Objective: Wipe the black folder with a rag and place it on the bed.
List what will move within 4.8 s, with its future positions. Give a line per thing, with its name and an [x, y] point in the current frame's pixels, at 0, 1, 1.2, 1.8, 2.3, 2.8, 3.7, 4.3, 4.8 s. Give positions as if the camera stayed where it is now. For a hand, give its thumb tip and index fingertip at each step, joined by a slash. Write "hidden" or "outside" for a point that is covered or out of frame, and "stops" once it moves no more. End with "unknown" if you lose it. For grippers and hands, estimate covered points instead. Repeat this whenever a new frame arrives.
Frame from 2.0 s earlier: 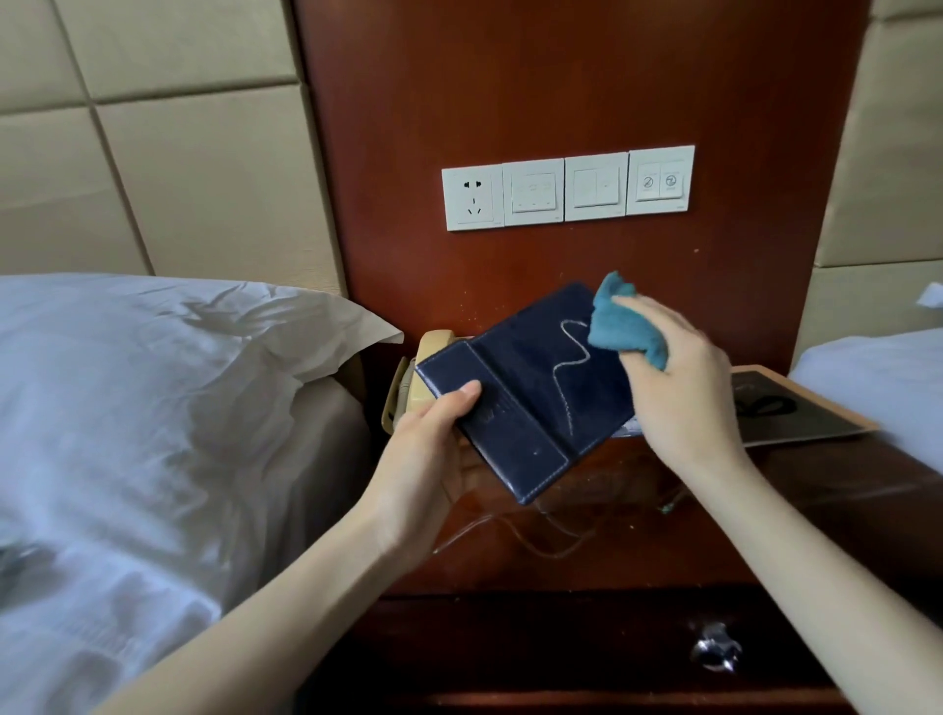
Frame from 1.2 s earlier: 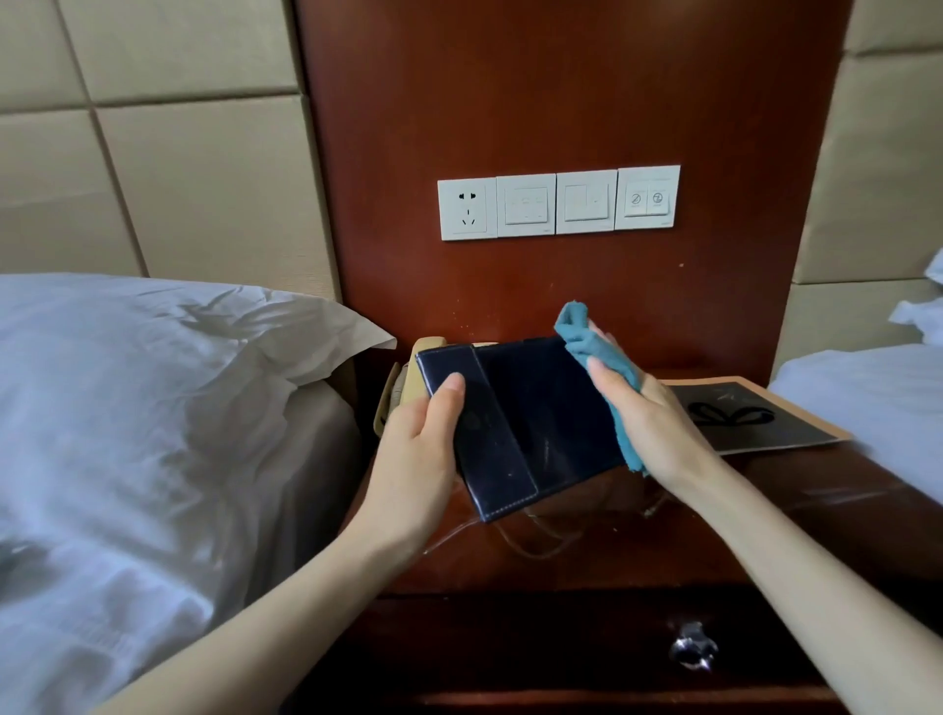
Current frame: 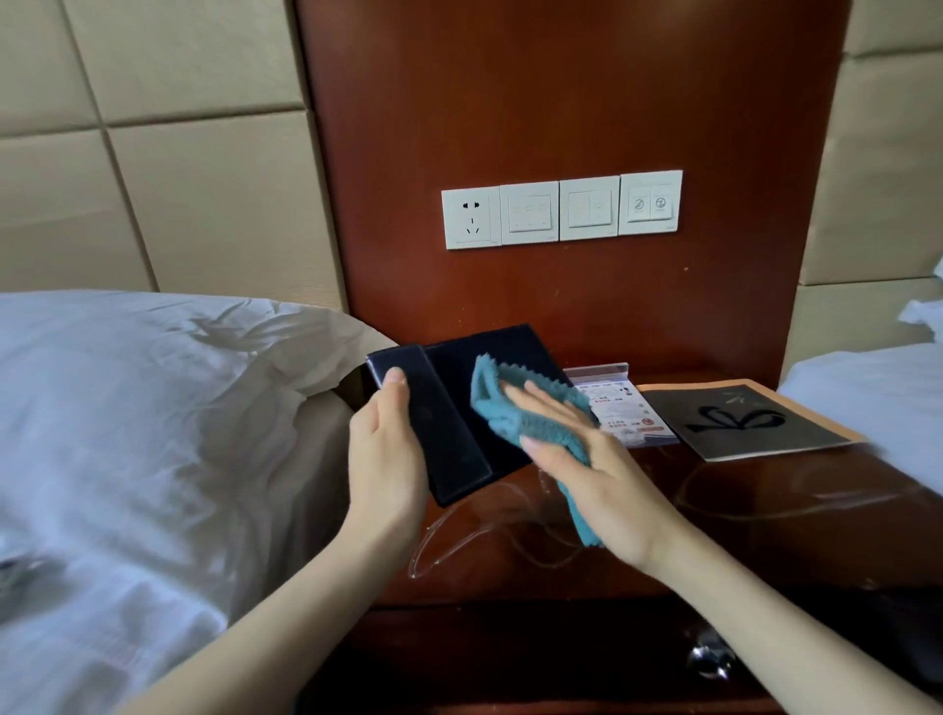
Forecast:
black leather folder: [469, 411] [536, 434] [513, 394] [476, 399] [475, 381] [431, 347] outside outside outside
teal cleaning rag: [530, 416] [505, 396] [482, 423] [562, 389] [523, 402] [560, 374] [326, 423] [295, 435] [473, 418]
left hand: [392, 368]/[438, 390] [419, 341]/[498, 357] [389, 325]/[456, 359] [394, 326]/[454, 354] [373, 303]/[425, 356] [317, 269]/[378, 304] outside outside [240, 349]/[265, 361]
right hand: [516, 433]/[496, 381] [499, 392]/[455, 371] [483, 443]/[433, 425] [549, 395]/[531, 354] [509, 448]/[476, 373] [549, 386]/[537, 324] [352, 355]/[339, 361] [323, 367]/[301, 374] [497, 357]/[480, 360]

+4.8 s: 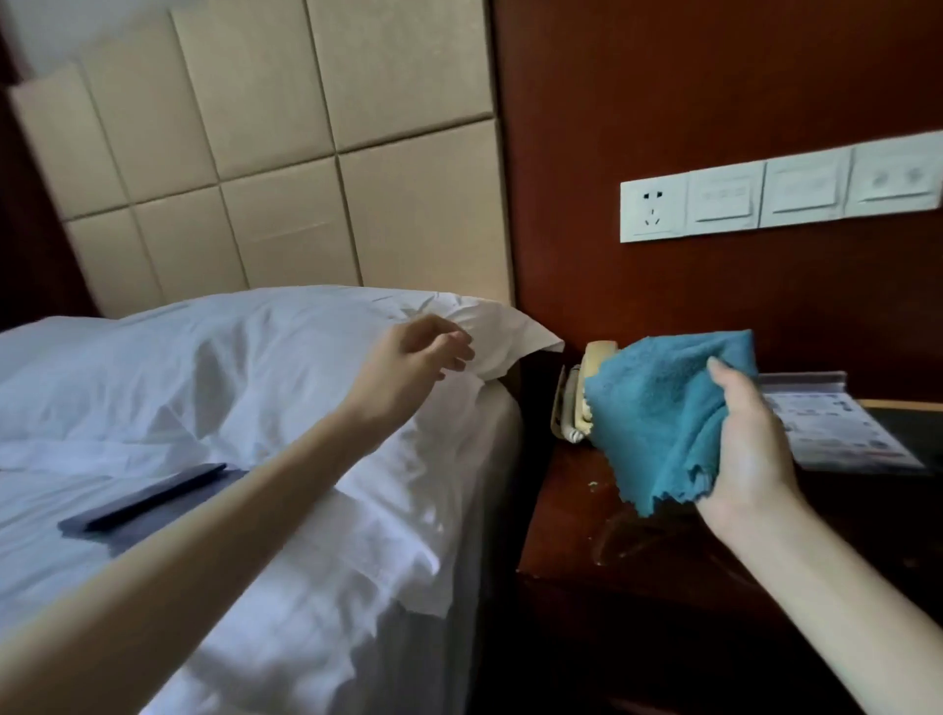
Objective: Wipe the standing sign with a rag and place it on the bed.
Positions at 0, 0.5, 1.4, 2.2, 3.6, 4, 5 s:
teal cleaning rag: [666, 416] outside outside [765, 388] [744, 346] [792, 287] [713, 336]
acrylic standing sign: [828, 425] [828, 425] [815, 434] [739, 352] [661, 320] [716, 328] [722, 326]
left hand: [453, 336]/[473, 347] [742, 380]/[748, 384] [756, 383]/[762, 376] [690, 319]/[687, 325] [582, 323]/[578, 346] [641, 346]/[655, 380] [653, 305]/[680, 325]
right hand: [702, 354]/[675, 357] outside outside [720, 414]/[695, 363] [738, 319]/[729, 290] [811, 241]/[797, 252] [700, 327]/[674, 290]

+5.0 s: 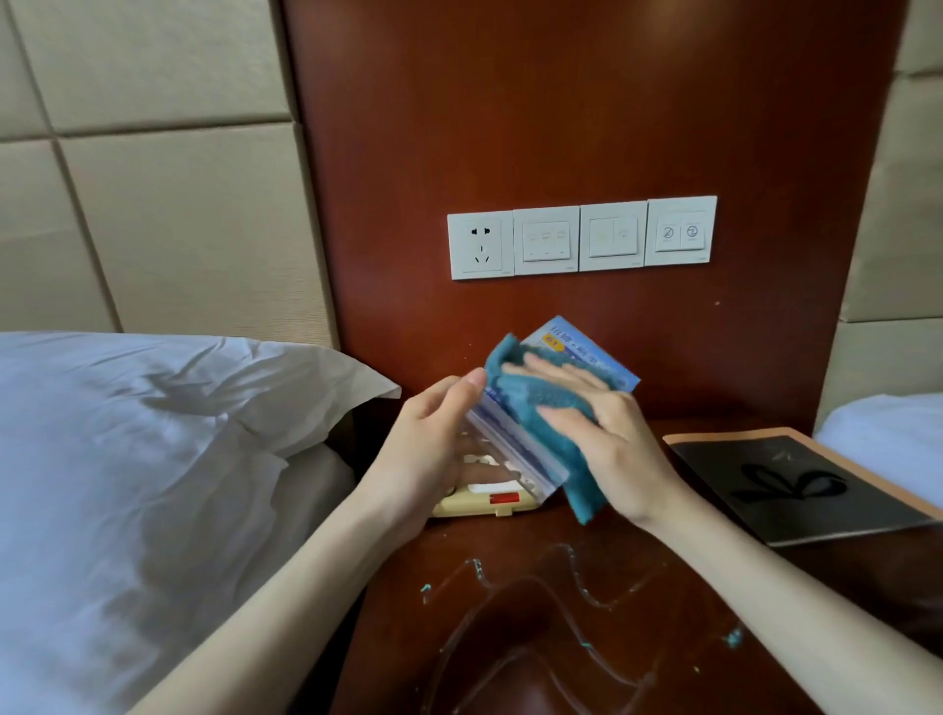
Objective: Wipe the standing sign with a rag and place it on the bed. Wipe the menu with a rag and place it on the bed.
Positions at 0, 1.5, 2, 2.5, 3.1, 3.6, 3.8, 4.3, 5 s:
teal cleaning rag: [548, 413] [522, 370] [305, 431] [344, 441] [464, 435] [841, 445] outside outside outside
acrylic standing sign: [557, 401] [301, 361] outside outside outside hidden hidden hidden hidden
gray and orange menu: [793, 484] [793, 484] [793, 484] [793, 484] [793, 484] [793, 484] [793, 484] [840, 489] [885, 420]
left hand: [484, 373]/[515, 395] [212, 328]/[252, 355] unknown
right hand: [535, 401]/[505, 358] [522, 335]/[501, 338] [302, 376]/[270, 384] [336, 385]/[310, 389] [458, 382]/[430, 375] [834, 386]/[821, 373] outside outside outside

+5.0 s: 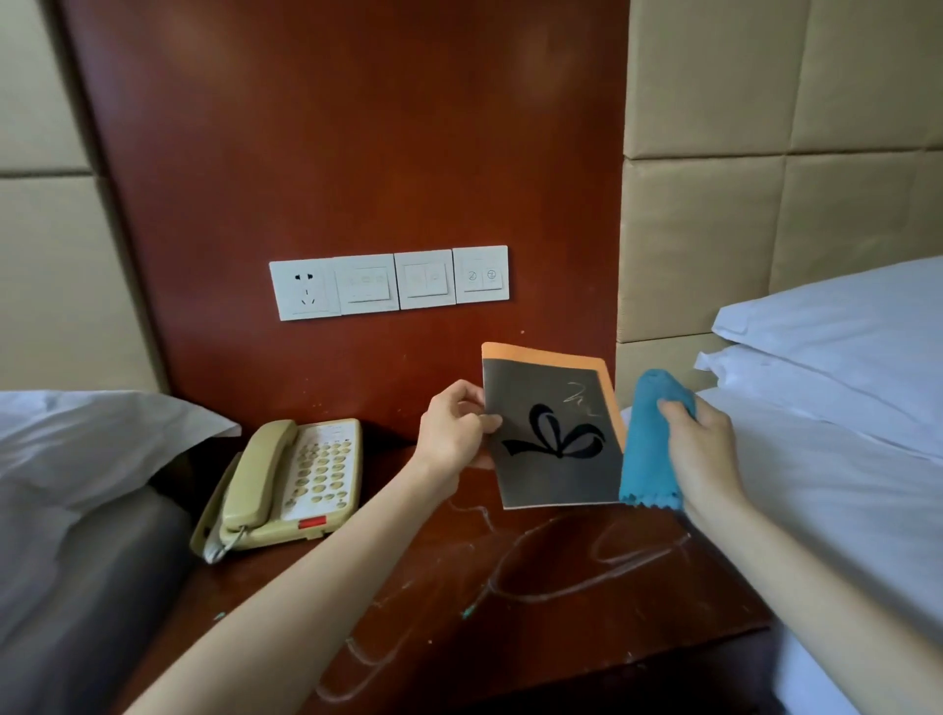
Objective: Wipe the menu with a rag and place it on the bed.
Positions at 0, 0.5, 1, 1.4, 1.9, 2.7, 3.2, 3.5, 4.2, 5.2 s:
teal cleaning rag: [653, 439] [571, 428] [550, 444] [498, 450] [527, 466] [523, 495] [513, 494] [485, 528] [338, 456] [369, 498]
gray and orange menu: [554, 429] [509, 452] [465, 443] [451, 447] [424, 429] [427, 452] [405, 454] [370, 474] [364, 500] [304, 503]
left hand: [487, 417]/[489, 408] [440, 444]/[441, 440] [402, 439]/[401, 436] [385, 440]/[383, 439] [366, 431]/[363, 429] [345, 477]/[350, 481] [313, 487]/[305, 434] [281, 458]/[292, 427] [323, 440]/[363, 417] [267, 435]/[331, 420]
right hand: [666, 396]/[655, 390] [568, 417]/[565, 363] [547, 442]/[529, 392] [488, 468]/[450, 420] [527, 462]/[513, 421] [550, 393]/[504, 414] [510, 423]/[505, 441] [482, 447]/[479, 458] [314, 467]/[295, 419] [364, 496]/[354, 439]

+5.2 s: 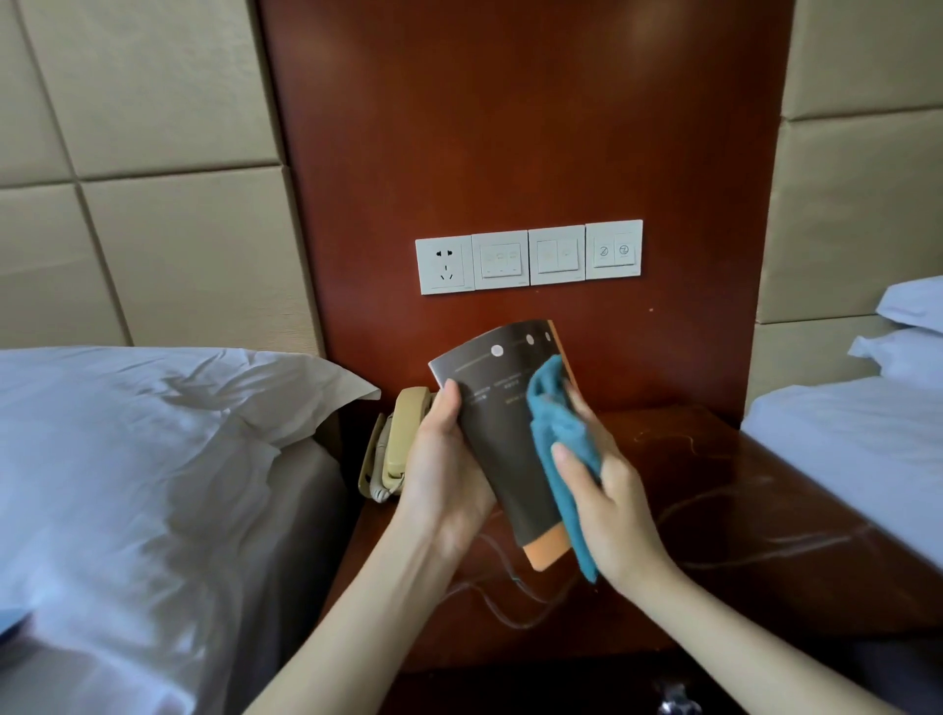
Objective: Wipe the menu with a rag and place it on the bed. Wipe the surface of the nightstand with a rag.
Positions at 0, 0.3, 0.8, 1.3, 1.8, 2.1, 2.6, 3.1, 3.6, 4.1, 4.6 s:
teal cleaning rag: [560, 442] [571, 460] [363, 468] [326, 512] [283, 523] [285, 523] [420, 500] [733, 492] [896, 570] [754, 583] [599, 586]
gray and orange menu: [513, 438] [485, 422] [326, 357] [89, 414] outside outside outside stops
left hand: [459, 382]/[507, 374] [425, 368]/[458, 346] [209, 325]/[255, 302] outside outside outside [193, 433]/[222, 419] [426, 521]/[440, 522] [362, 565]/[350, 536] [350, 568]/[345, 548] [343, 571]/[343, 557]
right hand: [552, 441]/[548, 387] [560, 414]/[542, 422] [367, 521]/[326, 454] [321, 465]/[301, 458] [287, 471]/[270, 468] [294, 471]/[278, 474] [423, 450]/[408, 452] [746, 441]/[731, 438] [887, 518]/[892, 526] [705, 575]/[685, 525] [539, 583]/[538, 529]

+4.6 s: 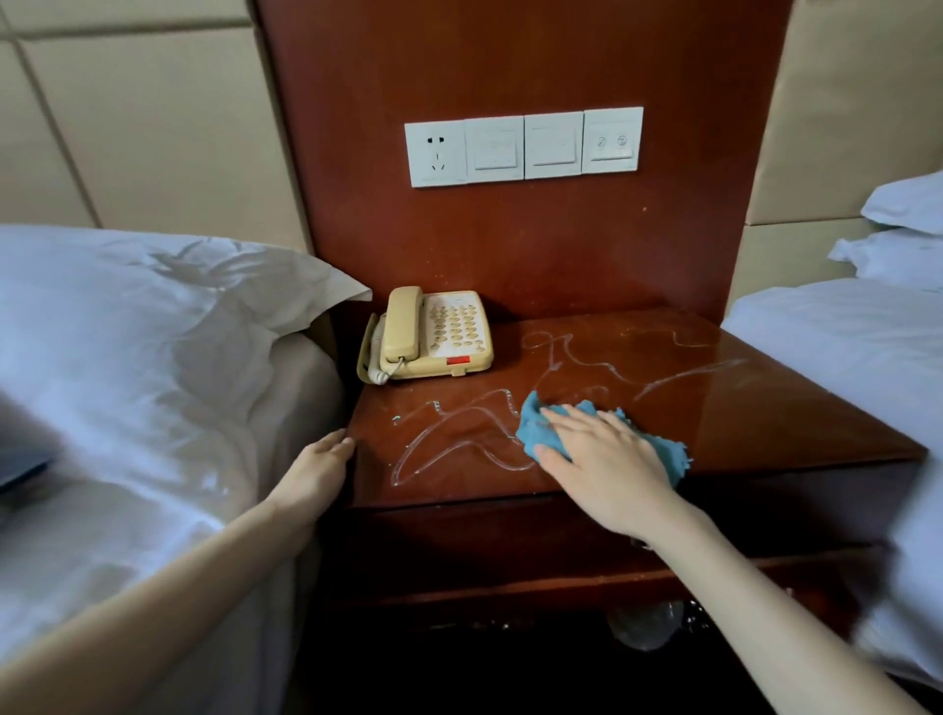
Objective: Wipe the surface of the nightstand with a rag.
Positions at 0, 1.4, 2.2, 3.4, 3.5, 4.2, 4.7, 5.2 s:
teal cleaning rag: [589, 439] [423, 412] [392, 463] [437, 417] [404, 426] [503, 409] [514, 408] [567, 405]
left hand: [350, 439]/[348, 432] [339, 346]/[359, 344] [291, 421]/[314, 411] [290, 414]/[315, 409] [287, 413]/[311, 407] [314, 431]/[332, 416] [360, 454]/[374, 419] [411, 435]/[428, 402]
right hand: [535, 436]/[534, 398] [388, 413]/[378, 395] [352, 493]/[322, 475] [391, 409]/[384, 391] [350, 432]/[337, 413] [462, 406]/[452, 381] [472, 400]/[463, 376] [529, 403]/[510, 378]

